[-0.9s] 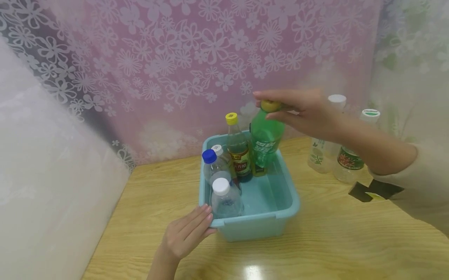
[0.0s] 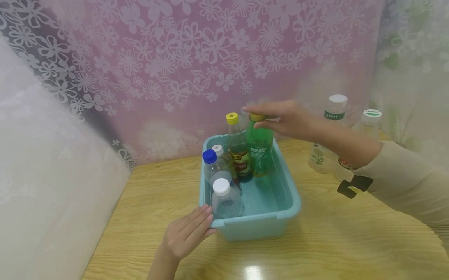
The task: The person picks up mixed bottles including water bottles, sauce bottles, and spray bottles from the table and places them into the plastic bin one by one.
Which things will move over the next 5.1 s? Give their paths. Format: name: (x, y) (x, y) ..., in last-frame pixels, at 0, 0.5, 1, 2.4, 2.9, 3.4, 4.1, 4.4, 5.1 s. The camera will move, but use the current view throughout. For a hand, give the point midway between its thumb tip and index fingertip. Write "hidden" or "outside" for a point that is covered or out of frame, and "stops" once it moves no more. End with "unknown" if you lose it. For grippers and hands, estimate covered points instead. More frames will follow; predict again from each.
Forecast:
green Sprite bottle with yellow cap: (260, 146) (260, 157) stops
right hand: (255, 122) (254, 133) (253, 136) (258, 124) (267, 124) (282, 121) (314, 114) (334, 110) (361, 111)

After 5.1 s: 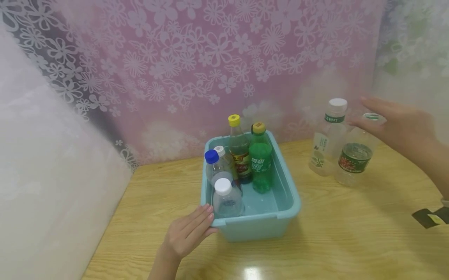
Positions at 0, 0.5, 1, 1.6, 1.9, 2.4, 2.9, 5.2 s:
clear water bottle with red and green label: (357, 152) (357, 152) (356, 152) (352, 158) (344, 163) (336, 165) (334, 159) (296, 130)
right hand: (360, 114) (362, 120) (361, 121) (357, 124) (347, 134) (340, 138) (339, 132) (321, 119)

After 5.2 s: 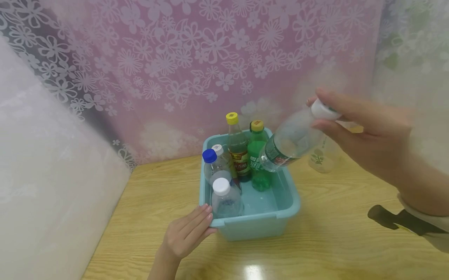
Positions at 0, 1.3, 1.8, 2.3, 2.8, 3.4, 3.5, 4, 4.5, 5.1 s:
clear water bottle with red and green label: (295, 138) (267, 159) (265, 171) (264, 179) (264, 179) (262, 180) (260, 179) (250, 176) stops
right hand: (321, 117) (266, 132) (261, 145) (259, 155) (260, 154) (256, 156) (254, 156) (246, 156) (244, 154) (248, 150)

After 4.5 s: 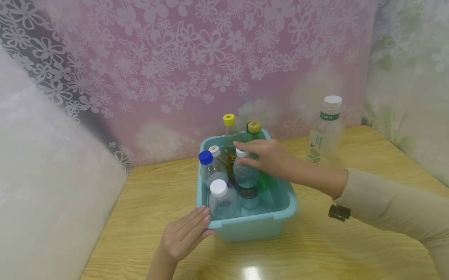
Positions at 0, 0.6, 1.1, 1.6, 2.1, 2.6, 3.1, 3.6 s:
right hand: (241, 155) (245, 151) (261, 137) (287, 109) (312, 99) (325, 100) stops

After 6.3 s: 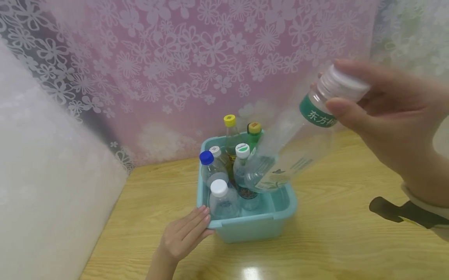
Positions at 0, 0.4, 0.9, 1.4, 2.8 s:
clear tea bottle with green neck band: hidden (285, 160) (272, 178) (266, 190) (265, 191)

